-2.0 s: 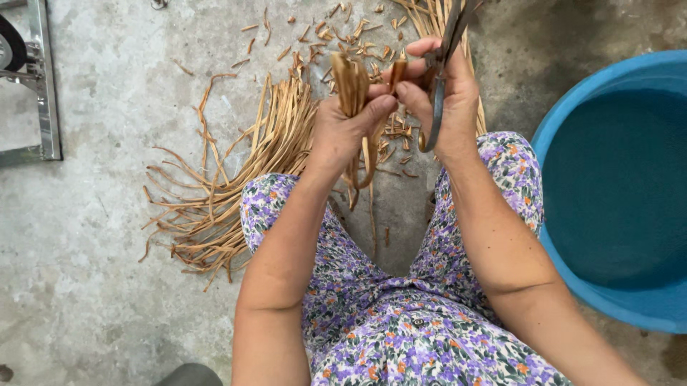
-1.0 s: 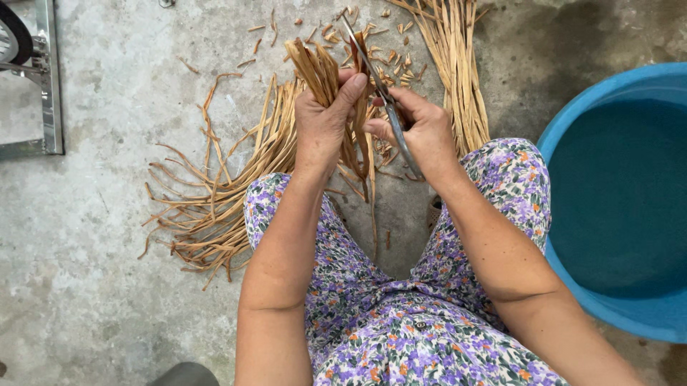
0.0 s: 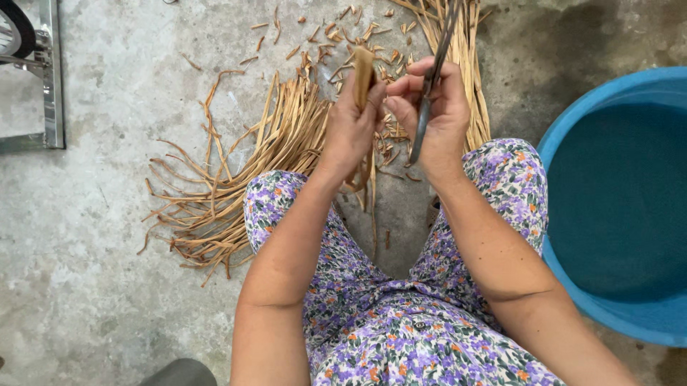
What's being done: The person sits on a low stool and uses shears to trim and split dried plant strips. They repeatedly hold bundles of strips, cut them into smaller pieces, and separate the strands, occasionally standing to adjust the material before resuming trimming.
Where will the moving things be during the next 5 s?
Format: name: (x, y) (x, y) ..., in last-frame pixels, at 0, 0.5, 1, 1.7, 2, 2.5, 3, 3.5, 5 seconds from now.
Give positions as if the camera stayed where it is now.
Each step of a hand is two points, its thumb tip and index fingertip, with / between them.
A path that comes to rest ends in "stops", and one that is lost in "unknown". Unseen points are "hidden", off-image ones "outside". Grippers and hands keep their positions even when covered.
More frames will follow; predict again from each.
metal shears: (433, 75) (449, 56) (390, 95) (383, 97) (385, 93) (389, 117) (413, 68) (354, 176) (411, 86)
bundle of dried plant strips: (363, 102) (370, 107) (347, 101) (346, 100) (347, 99) (361, 121) (396, 125) (318, 122) (296, 94)
left hand: (381, 91)/(379, 83) (389, 94)/(387, 89) (361, 78)/(359, 77) (360, 78)/(356, 75) (363, 84)/(363, 82) (385, 113)/(376, 96) (336, 83)/(370, 90) (267, 15)/(279, 12) (316, 95)/(327, 84)
right hand: (388, 97)/(414, 70) (404, 89)/(425, 56) (364, 126)/(384, 82) (363, 126)/(375, 99) (366, 118)/(376, 101) (374, 100)/(357, 118) (378, 115)/(385, 91) (362, 189)/(350, 169) (395, 128)/(400, 105)

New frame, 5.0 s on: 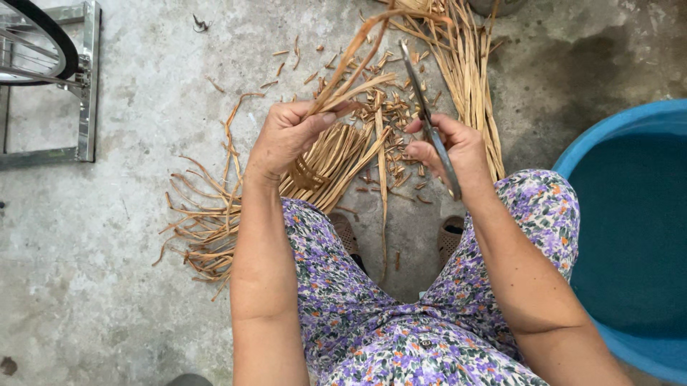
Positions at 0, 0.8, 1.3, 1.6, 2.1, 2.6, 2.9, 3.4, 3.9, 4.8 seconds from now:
metal shears: (424, 112) (424, 112) (426, 113) (376, 139) (396, 116) (361, 151) (336, 151) (423, 135) (485, 124) (589, 132)
bundle of dried plant strips: (313, 118) (316, 133) (286, 133) (291, 145) (286, 136) (317, 145) (282, 139) (401, 147) (471, 152) hidden
left hand: (332, 119)/(343, 108) (336, 139)/(348, 132) (296, 99)/(310, 91) (301, 103)/(317, 96) (308, 114)/(319, 107) (287, 76)/(307, 86) (165, 88)/(204, 87) (187, 80)/(194, 74) (250, 102)/(243, 88) (400, 229)/(410, 206)
right hand: (408, 151)/(412, 130) (406, 150)/(407, 118) (402, 133)/(400, 133) (368, 157)/(362, 152) (376, 138)/(384, 127) (344, 159)/(347, 140) (336, 183)/(342, 163) unknown

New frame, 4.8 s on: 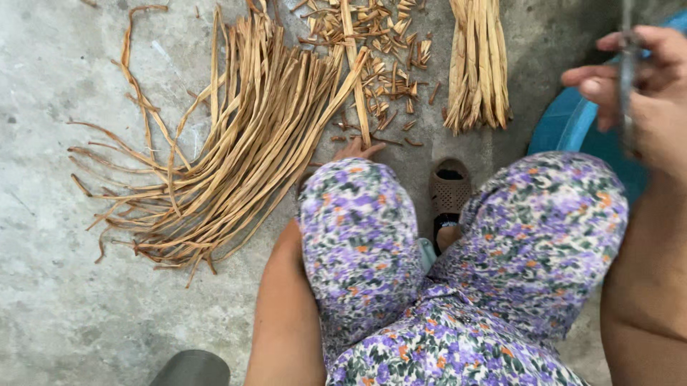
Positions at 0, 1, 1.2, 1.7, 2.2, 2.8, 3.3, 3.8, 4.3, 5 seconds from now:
metal shears: (627, 54) (634, 82) (637, 79) (531, 59) outside (402, 44) outside (533, 31) (512, 49) (461, 67)
bundle of dried plant strips: hidden (309, 104) (301, 107) (251, 98) (380, 45) (379, 85) (388, 133) (382, 120) (377, 112) (347, 108)
left hand: (382, 172)/(390, 143) (315, 133)/(296, 104) (303, 120)/(297, 109) (265, 116)/(268, 106) (389, 97)/(392, 68) (400, 112)/(395, 78) (403, 131)/(408, 125) (399, 115)/(403, 94) (413, 115)/(400, 87) (369, 88)/(367, 70)
right hand: (587, 79)/(614, 47) (590, 125)/(604, 95) (589, 113)/(602, 82) (490, 78)/(499, 49) (393, 40)/(401, 12) (370, 104)/(368, 47) (478, 41)/outside (453, 74)/(483, 1) (432, 91)/(459, 21) (403, 128)/(431, 42)

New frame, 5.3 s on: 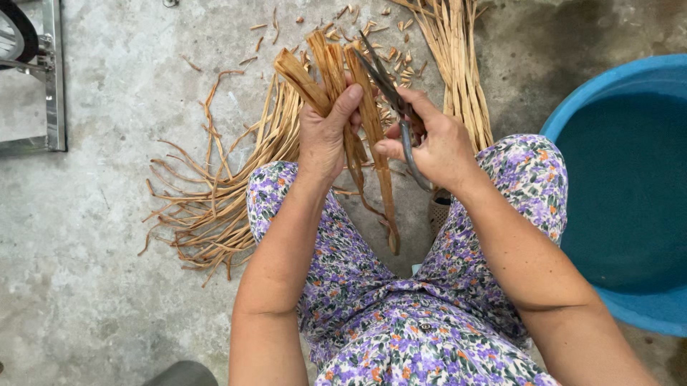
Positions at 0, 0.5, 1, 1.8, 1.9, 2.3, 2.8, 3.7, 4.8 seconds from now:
metal shears: (399, 105) (391, 107) (388, 104) (387, 107) (390, 104) (404, 93) (419, 79) (436, 73) (393, 107)
bundle of dried plant strips: (346, 113) (342, 115) (350, 116) (348, 117) (350, 119) (352, 118) (364, 118) (372, 122) (358, 123)
left hand: (355, 92)/(355, 84) (359, 95)/(355, 87) (364, 97)/(360, 89) (364, 99)/(360, 94) (370, 104)/(365, 95) (368, 103)/(365, 97) (379, 107)/(384, 85) (381, 112)/(383, 103) (374, 105)/(373, 102)
right hand: (379, 150)/(397, 90) (374, 157)/(391, 92) (364, 148)/(392, 92) (364, 143)/(383, 99) (362, 142)/(385, 95) (375, 128)/(388, 103) (387, 108)/(406, 80) (392, 101)/(414, 72) (374, 140)/(387, 119)

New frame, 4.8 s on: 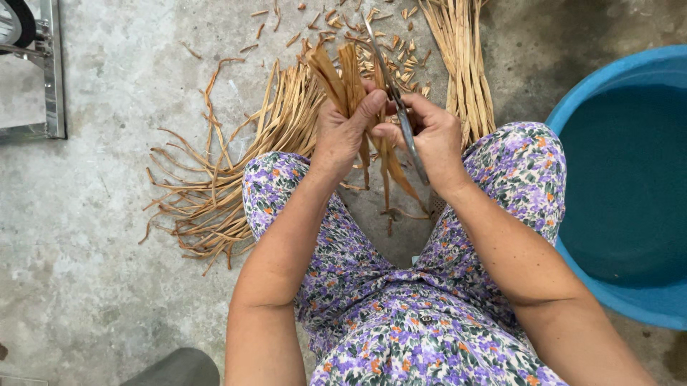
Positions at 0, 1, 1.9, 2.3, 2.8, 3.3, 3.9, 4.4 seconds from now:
metal shears: (395, 96) (446, 61) (392, 100) (391, 101) (430, 98) (449, 64) (455, 65) (436, 70)
bundle of dried plant strips: (360, 113) (372, 113) (351, 108) (350, 108) (362, 104) (369, 116) (375, 117) (360, 113)
left hand: (376, 94)/(376, 91) (391, 105)/(391, 94) (367, 87)/(367, 80) (366, 84)/(368, 82) (380, 90)/(379, 76) (376, 95)/(376, 80) (387, 102)/(393, 101) (381, 101)/(379, 95)
right hand: (376, 130)/(389, 109) (402, 87)/(422, 57) (366, 137)/(387, 93) (371, 133)/(379, 98) (385, 118)/(408, 85) (398, 98)/(421, 65) (402, 97)/(426, 56) (388, 100)/(415, 58)

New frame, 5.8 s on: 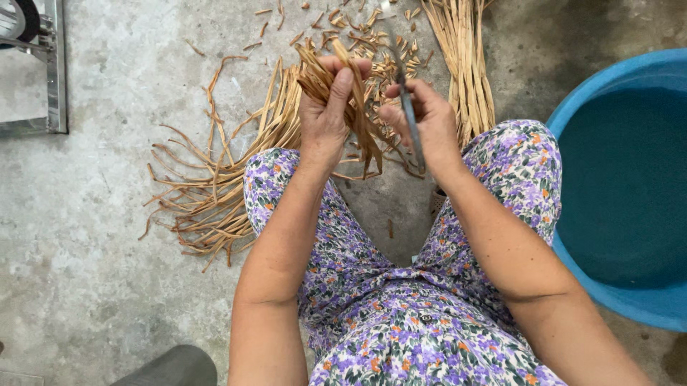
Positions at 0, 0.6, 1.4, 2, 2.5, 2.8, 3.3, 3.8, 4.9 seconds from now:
metal shears: (403, 86) (408, 87) (360, 178) (429, 108) (465, 67) (469, 70) (410, 97) (425, 84) (409, 81)
bundle of dried plant strips: (341, 102) (390, 136) (328, 113) (286, 77) (283, 93) (280, 94) (273, 103) (259, 92) (333, 96)
left hand: (346, 73)/(353, 72) (433, 176)/(432, 146) (309, 9)/(322, 2) (284, 32)/(318, 35) (301, 94)/(323, 105) (299, 95)/(318, 106) (283, 104)/(302, 104) (261, 72)/(292, 76) (348, 101)/(360, 97)
right hand: (378, 110)/(386, 96) (385, 100)/(381, 97) (363, 190)/(353, 170) (411, 142)/(407, 108) (433, 97)/(444, 59) (438, 102)/(449, 71) (405, 120)/(396, 113) (410, 107)/(403, 105) (389, 114)/(402, 86)

